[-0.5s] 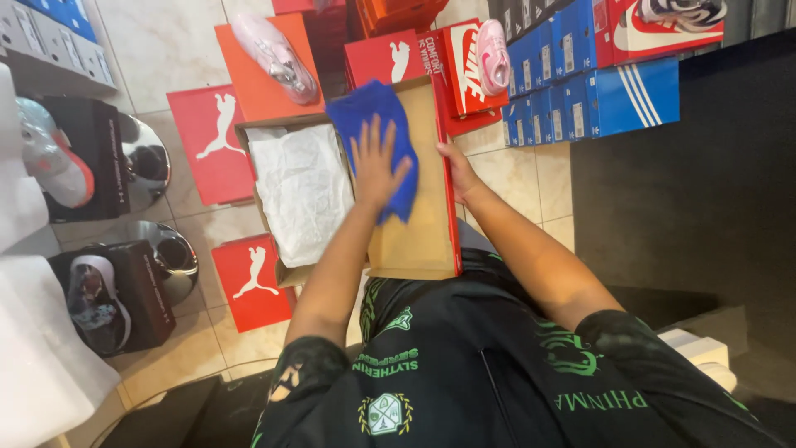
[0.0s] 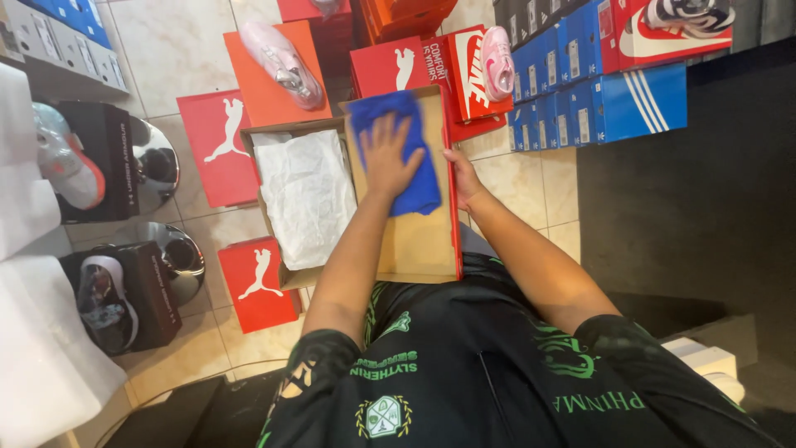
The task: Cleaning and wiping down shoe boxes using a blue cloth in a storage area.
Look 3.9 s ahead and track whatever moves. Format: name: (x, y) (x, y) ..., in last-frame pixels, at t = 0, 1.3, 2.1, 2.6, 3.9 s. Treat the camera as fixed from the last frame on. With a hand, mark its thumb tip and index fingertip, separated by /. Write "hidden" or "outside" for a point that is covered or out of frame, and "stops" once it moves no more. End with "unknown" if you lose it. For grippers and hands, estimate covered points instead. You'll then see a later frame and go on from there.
blue cloth: (396, 152) (386, 161) (395, 157) (417, 188) (382, 213)
left hand: (420, 151)/(406, 119) (411, 163)/(394, 129) (430, 166)/(409, 125) (449, 211)/(440, 172) (414, 238)/(405, 196)
right hand: (442, 153)/(425, 149) (442, 158)/(430, 147) (449, 164)/(434, 153) (449, 162)/(432, 155) (446, 169)/(435, 146)

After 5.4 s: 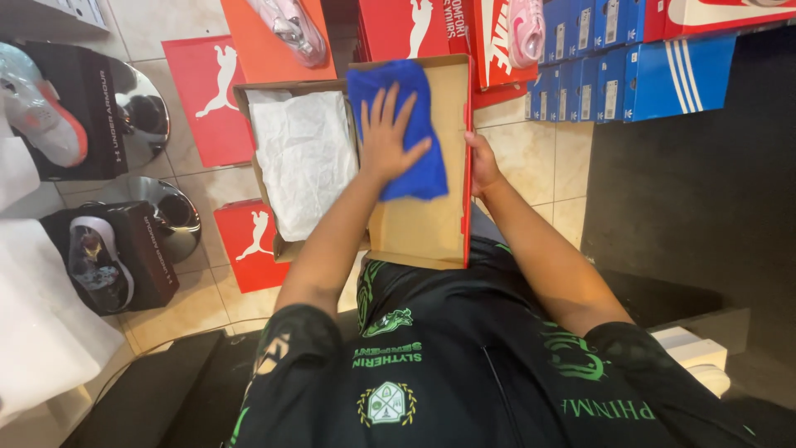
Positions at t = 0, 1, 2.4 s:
blue cloth: (397, 129) (380, 217) (392, 311)
red Puma shoe box with hinged lid: (357, 162) (361, 172) (358, 242)
left hand: (431, 145)/(415, 100) (369, 211)/(359, 189) (350, 308)/(361, 301)
right hand: (464, 135)/(436, 129) (434, 136)/(430, 114) (371, 181)/(361, 169)

